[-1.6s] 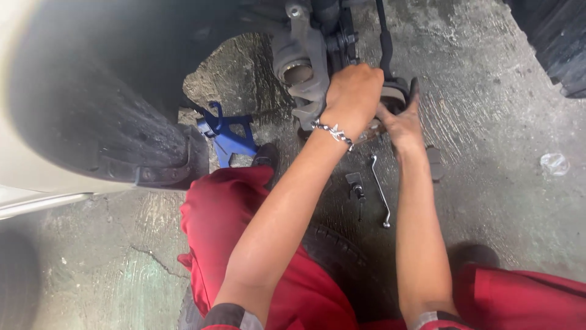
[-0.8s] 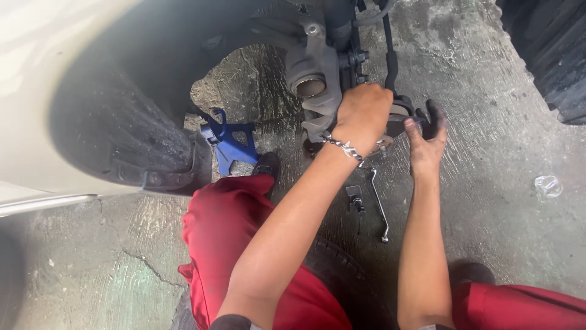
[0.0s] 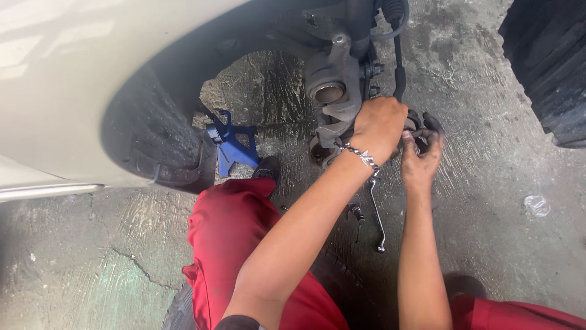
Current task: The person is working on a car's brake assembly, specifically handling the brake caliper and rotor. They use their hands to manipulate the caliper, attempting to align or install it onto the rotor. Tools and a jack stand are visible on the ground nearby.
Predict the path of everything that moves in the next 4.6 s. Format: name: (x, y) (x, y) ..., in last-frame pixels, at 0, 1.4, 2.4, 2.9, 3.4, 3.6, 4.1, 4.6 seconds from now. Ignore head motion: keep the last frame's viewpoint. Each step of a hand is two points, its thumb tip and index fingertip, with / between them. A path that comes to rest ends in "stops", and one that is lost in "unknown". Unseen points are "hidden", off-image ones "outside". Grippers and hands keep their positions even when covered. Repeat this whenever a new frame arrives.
brake rotor with hub: (392, 134) (404, 128) (404, 131) (405, 132) (400, 131) (401, 131) (404, 129) (403, 125)
left hand: (392, 122)/(393, 119) (387, 121)/(388, 122) (386, 125)/(388, 122) (391, 120)/(391, 119) (403, 123)/(392, 117) (403, 123)/(392, 117) (411, 124)/(395, 117) (403, 116)/(397, 112)
right hand: (404, 133)/(416, 128) (398, 134)/(432, 106) (395, 144)/(450, 94) (392, 141)/(452, 99) (390, 137)/(445, 110) (390, 139)/(442, 110) (400, 141)/(442, 127) (398, 138)/(442, 120)

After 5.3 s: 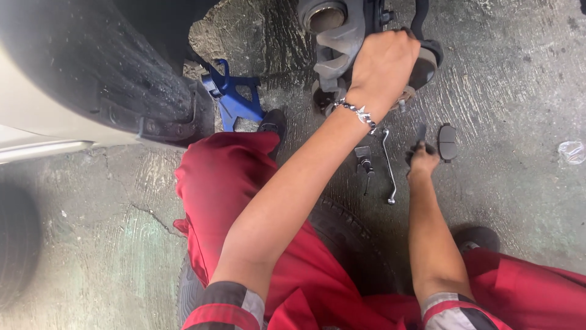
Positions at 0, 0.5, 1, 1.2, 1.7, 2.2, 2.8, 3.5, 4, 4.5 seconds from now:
silver offset ring wrench: (388, 166) (387, 154) (392, 146) stops
dark brake pad: (421, 136) (410, 169) (428, 155) (457, 143) (452, 72) (441, 72) (428, 66) (424, 54) (424, 70) (414, 73)
brake rotor with hub: (407, 73) (407, 73) (407, 73) (407, 73) (407, 73) (402, 67) (397, 67) (393, 68) stops
left hand: (401, 56)/(403, 56) (396, 55)/(409, 24) (395, 54)/(404, 32) (395, 55)/(404, 33) (390, 54)/(396, 39) (402, 58)/(397, 51) (389, 59)/(390, 56) (390, 61)/(388, 62) (389, 58)/(389, 58) (389, 56)/(391, 58)
right hand: (420, 138)/(418, 142) (392, 175)/(405, 173) (408, 156)/(409, 156) (446, 143)/(459, 137) (451, 75)/(459, 73) (410, 76)/(452, 40) (397, 83)/(431, 50) (395, 71)/(428, 42) (398, 84)/(441, 48) (397, 82)/(438, 51)

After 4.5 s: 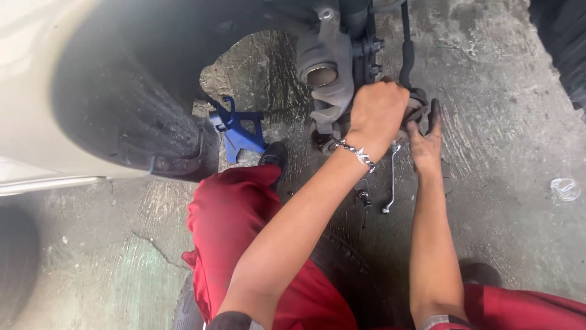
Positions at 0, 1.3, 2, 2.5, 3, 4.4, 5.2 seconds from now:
dark brake pad: (417, 114) (423, 116) (431, 118) (432, 117) hidden hidden hidden
brake rotor with hub: (396, 115) (396, 117) (405, 115) (405, 116) (403, 119) hidden (407, 118)
left hand: (393, 102)/(394, 102) (393, 101)/(394, 101) (397, 106)/(398, 105) (401, 108)/(401, 104) (395, 108)/(394, 103) (472, 82)/(471, 47) (416, 109)/(411, 86)
right hand: (400, 122)/(438, 94) (409, 119)/(434, 108) (407, 126)/(443, 98) (409, 125)/(436, 96) (398, 122)/(429, 78) (385, 103)/(410, 69) (402, 112)/(454, 78)

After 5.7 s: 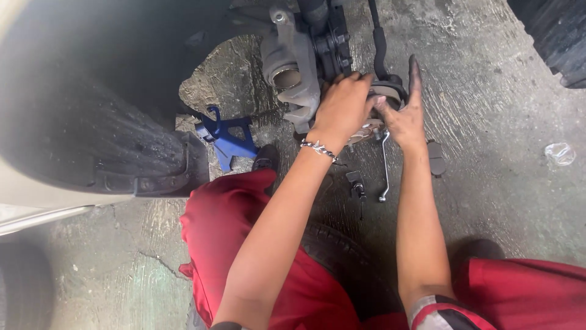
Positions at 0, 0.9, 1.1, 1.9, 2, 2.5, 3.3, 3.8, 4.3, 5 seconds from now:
left hand: (378, 102)/(370, 79) (373, 63)/(359, 71) (373, 63)/(359, 75) (364, 99)/(367, 73) (372, 87)/(368, 72) (375, 60)/(362, 82) (371, 58)/(363, 75) (371, 64)/(362, 74) (373, 63)/(363, 78) (381, 64)/(369, 77)
right hand: (372, 106)/(416, 66) (369, 114)/(412, 57) (378, 115)/(432, 57) (362, 107)/(386, 65) (363, 100)/(383, 59) (363, 103)/(392, 62) (361, 100)/(407, 66) (372, 101)/(420, 76) (375, 99)/(419, 84) (385, 95)/(426, 79)

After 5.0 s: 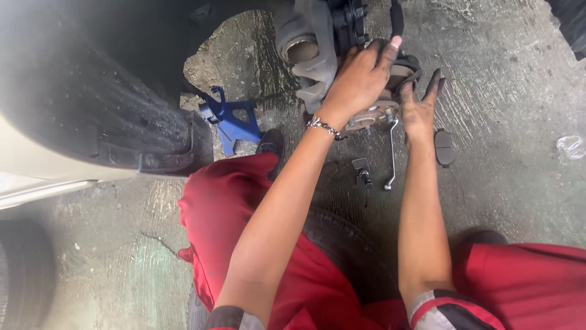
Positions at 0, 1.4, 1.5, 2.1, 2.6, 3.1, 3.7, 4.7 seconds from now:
left hand: (394, 49)/(381, 64) (398, 50)/(388, 50) (396, 45)/(387, 52) (401, 47)/(388, 50) (397, 46)/(385, 54) (395, 48)/(381, 57) (391, 43)/(377, 67) (399, 51)/(381, 58)
right hand: (396, 84)/(440, 67) (390, 80)/(434, 61) (381, 84)/(434, 54) (398, 81)/(438, 60) (381, 81)/(432, 52) (390, 83)/(430, 65) (381, 80)/(433, 51) (387, 91)/(449, 43)

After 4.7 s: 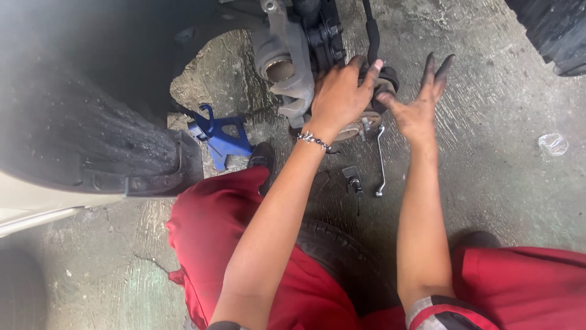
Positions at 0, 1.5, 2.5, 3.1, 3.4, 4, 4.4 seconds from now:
left hand: (379, 62)/(363, 68) (387, 97)/(368, 65) (375, 79)/(366, 66) (371, 84)/(367, 71) (366, 88)/(374, 65) (362, 85)/(370, 65) (364, 83)/(372, 62)
right hand: (373, 99)/(430, 49) (376, 105)/(414, 52) (370, 96)/(411, 51) (371, 103)/(420, 69) (361, 101)/(415, 50) (370, 101)/(421, 56) (366, 97)/(419, 46)

